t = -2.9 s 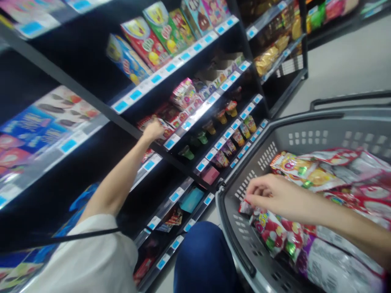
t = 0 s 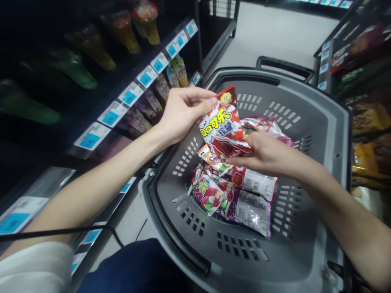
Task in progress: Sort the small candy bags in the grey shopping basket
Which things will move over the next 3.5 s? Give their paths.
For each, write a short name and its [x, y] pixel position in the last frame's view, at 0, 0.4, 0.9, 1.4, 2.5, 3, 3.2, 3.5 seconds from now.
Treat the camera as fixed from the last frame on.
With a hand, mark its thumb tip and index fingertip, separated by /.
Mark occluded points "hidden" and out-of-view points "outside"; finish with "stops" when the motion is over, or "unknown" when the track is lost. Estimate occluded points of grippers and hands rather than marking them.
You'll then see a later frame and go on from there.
red cola candy bag: [223, 124] [224, 130] [221, 124] [212, 135] [212, 141] [232, 107] [228, 114] [224, 135]
left hand: [218, 98]/[215, 98] [222, 106]/[217, 105] [224, 100]/[217, 98] [223, 110]/[197, 117] [226, 116]/[217, 117] [202, 81]/[197, 77] [209, 88]/[199, 82] [219, 126]/[222, 105]

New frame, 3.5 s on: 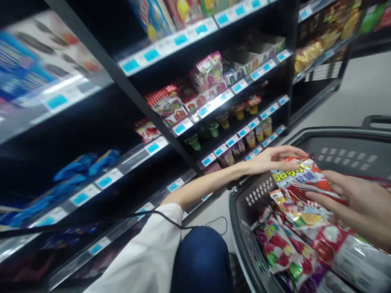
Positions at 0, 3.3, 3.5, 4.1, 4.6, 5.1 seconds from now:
yellow QQ candy bag: [296, 212] [299, 207] [302, 208] [302, 209] [328, 198] [330, 207]
left hand: [298, 172]/[303, 158] [284, 198]/[300, 197] [294, 207]/[295, 200] [312, 180]/[317, 188] [313, 198]/[325, 202] [292, 203]/[330, 202]

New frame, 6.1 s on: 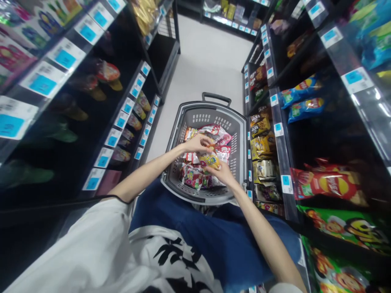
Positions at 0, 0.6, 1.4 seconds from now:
yellow QQ candy bag: [210, 160] [220, 156] [215, 156]
left hand: [212, 153]/[212, 149] [214, 142]/[210, 144] [212, 140]/[210, 138]
right hand: [205, 168]/[208, 161] [212, 167]/[216, 160] [209, 170]/[212, 165]

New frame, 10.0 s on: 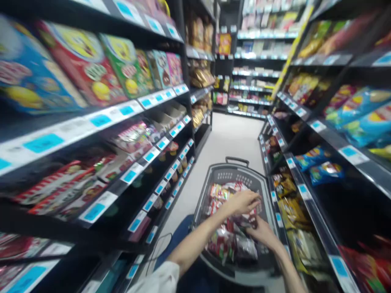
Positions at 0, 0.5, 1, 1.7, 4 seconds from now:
purple grape QQ candy bag: [247, 218] [259, 203] [242, 206] [237, 199] [242, 185]
left hand: [260, 205]/[261, 205] [249, 196]/[251, 202] [245, 192]/[241, 196] [227, 181]/[227, 186] [245, 191]/[242, 185]
right hand: [246, 228]/[246, 223] [261, 207]/[259, 205] [240, 215]/[244, 206] [233, 208]/[236, 213] [260, 206]/[273, 203]

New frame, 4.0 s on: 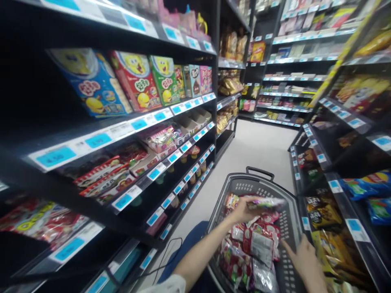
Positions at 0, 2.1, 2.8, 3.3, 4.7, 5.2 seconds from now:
grey shopping basket: [254, 238] [261, 211] [258, 217] [243, 220] [278, 238] [283, 244]
left hand: [269, 212]/[266, 203] [205, 116]/[204, 109] [233, 201]/[238, 194] [230, 199]/[232, 196] unknown
right hand: [287, 234]/[307, 234] [292, 226]/[299, 230] [293, 227]/[305, 223] [285, 241]/[303, 237] [276, 273]/[280, 259] [281, 269]/[283, 258]

